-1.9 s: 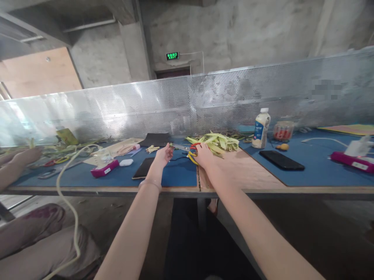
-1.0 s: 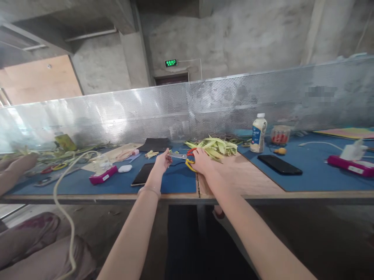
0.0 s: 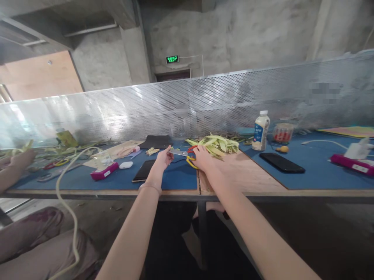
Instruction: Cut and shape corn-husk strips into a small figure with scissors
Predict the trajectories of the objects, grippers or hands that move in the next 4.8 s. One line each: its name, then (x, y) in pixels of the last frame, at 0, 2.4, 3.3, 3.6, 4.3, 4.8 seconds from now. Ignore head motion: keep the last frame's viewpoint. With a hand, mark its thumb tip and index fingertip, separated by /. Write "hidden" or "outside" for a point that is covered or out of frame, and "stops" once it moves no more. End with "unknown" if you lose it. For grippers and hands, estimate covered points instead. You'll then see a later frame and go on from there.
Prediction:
scissors with red and yellow handles: (185, 154) (229, 179) stops
small woven corn-husk figure: (171, 150) (196, 156) (198, 159) stops
left hand: (169, 146)/(172, 147) (194, 156)/(193, 152) (195, 159)/(192, 155) (196, 160)/(193, 155) stops
right hand: (193, 157)/(193, 153) (229, 188)/(231, 179) stops

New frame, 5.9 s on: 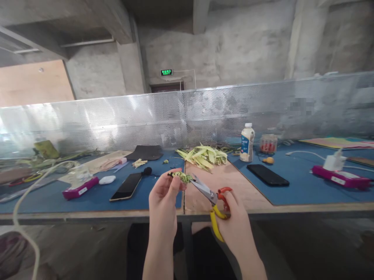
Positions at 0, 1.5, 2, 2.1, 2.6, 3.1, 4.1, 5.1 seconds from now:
scissors with red and yellow handles: (213, 198) (214, 199) (213, 198) (213, 198) (212, 197) (213, 198) (220, 202) (215, 200)

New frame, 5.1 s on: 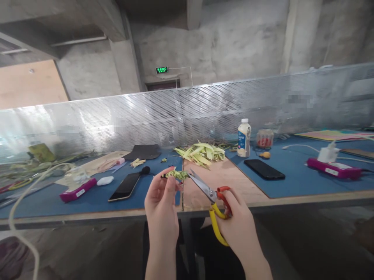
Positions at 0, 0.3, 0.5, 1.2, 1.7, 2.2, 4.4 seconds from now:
scissors with red and yellow handles: (213, 196) (214, 196) (215, 195) (215, 193) (214, 194) (214, 194) (202, 179)
small woven corn-husk figure: (176, 175) (179, 176) (180, 175) (180, 173) (181, 174) (180, 174) (167, 160)
left hand: (172, 176)/(170, 169) (174, 177)/(173, 170) (176, 177)/(175, 169) (176, 174)/(175, 169) (177, 175)/(176, 170) (176, 174)/(176, 170) (186, 160)/(189, 152)
right hand: (220, 206)/(216, 199) (220, 207)/(217, 198) (220, 205)/(218, 197) (219, 204)/(219, 195) (219, 204)/(217, 196) (219, 206)/(216, 197) (211, 174)/(214, 176)

